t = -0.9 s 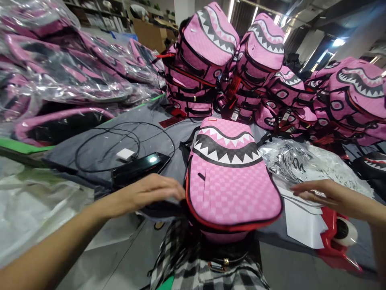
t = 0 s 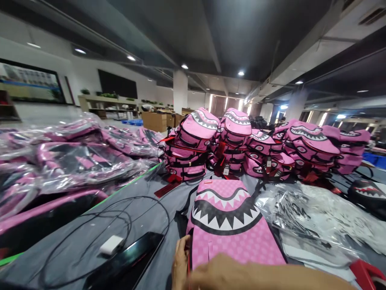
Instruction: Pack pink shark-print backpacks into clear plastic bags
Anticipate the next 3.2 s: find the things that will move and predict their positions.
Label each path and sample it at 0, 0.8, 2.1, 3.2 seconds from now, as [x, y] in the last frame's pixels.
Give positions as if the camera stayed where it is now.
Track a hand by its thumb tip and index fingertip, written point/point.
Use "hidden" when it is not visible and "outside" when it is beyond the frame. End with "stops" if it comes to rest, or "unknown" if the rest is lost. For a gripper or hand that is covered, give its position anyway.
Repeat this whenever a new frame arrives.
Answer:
pink shark-print backpack: [232, 232] [228, 251] [226, 251] [224, 216]
left hand: [190, 249]/[191, 237] [175, 278]/outside outside [282, 282]/[272, 271]
right hand: [190, 285]/[184, 277] [186, 240]/[188, 240] [267, 214]/[264, 221] outside

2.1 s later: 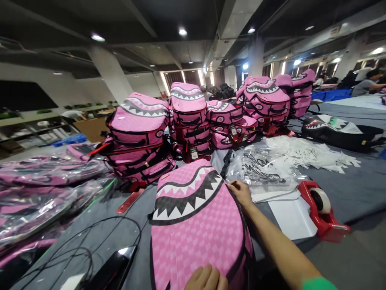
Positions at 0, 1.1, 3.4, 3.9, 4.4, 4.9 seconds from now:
pink shark-print backpack: [196, 226] [196, 195] [189, 201] stops
thin white wrapping sheet: [292, 217] [292, 217] [285, 219] [245, 249] [234, 243] [218, 277]
left hand: [214, 262]/[219, 270] [247, 224]/[241, 219] outside/[211, 288] [245, 267]/[253, 276] [224, 246]/[236, 255] outside/[203, 286]
right hand: [228, 179]/[229, 185] [212, 267]/[210, 281] [272, 220]/[277, 230] [249, 253]/[240, 242] [245, 233]/[251, 240] [242, 253]/[243, 258]

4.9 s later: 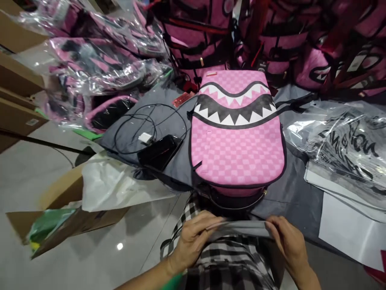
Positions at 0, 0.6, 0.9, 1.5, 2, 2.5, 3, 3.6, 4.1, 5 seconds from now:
thin white wrapping sheet: [241, 230] [227, 205] [231, 214] [246, 215] [245, 206] [231, 207] [234, 206] [229, 179] [231, 199] [236, 200]
left hand: [215, 227]/[224, 220] [208, 185]/[202, 196] [209, 216]/[214, 212] [226, 214]/[234, 219] [233, 211]/[240, 209] [217, 214]/[222, 208] [222, 210]/[226, 207] [197, 184]/[175, 180] [191, 191]/[211, 193] [222, 204]/[223, 198]
right hand: [268, 223]/[266, 225] [257, 213]/[242, 203] [256, 212]/[242, 201] [279, 209]/[275, 209] [270, 204]/[267, 198] [260, 206]/[252, 199] [249, 204]/[252, 200] [276, 189]/[294, 187] [251, 207]/[264, 208] [259, 199]/[251, 194]

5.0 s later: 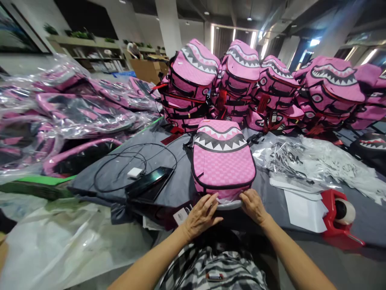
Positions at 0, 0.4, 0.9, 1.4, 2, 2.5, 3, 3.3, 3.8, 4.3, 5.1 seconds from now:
thin white wrapping sheet: [228, 205] [228, 205] [231, 205] [228, 205] [237, 208] [239, 203] [231, 207] [223, 206] [237, 205] [244, 206] [249, 202]
left hand: [218, 210]/[218, 204] [215, 201]/[221, 195] [220, 204]/[216, 209] [216, 207]/[214, 211] [222, 217]/[230, 213] [233, 211]/[229, 217] [231, 212]/[226, 213] [202, 200]/[213, 199] [238, 204]/[238, 212] [249, 213]/[236, 220] [245, 213]/[240, 211]
right hand: [243, 198]/[237, 196] [241, 195]/[238, 196] [238, 195]/[238, 196] [240, 195]/[239, 197] [251, 211]/[247, 210] [251, 193]/[246, 199] [231, 208]/[233, 204] [231, 211]/[236, 208] [238, 205]/[237, 204] [245, 220]/[244, 204] [362, 243]/[360, 253]

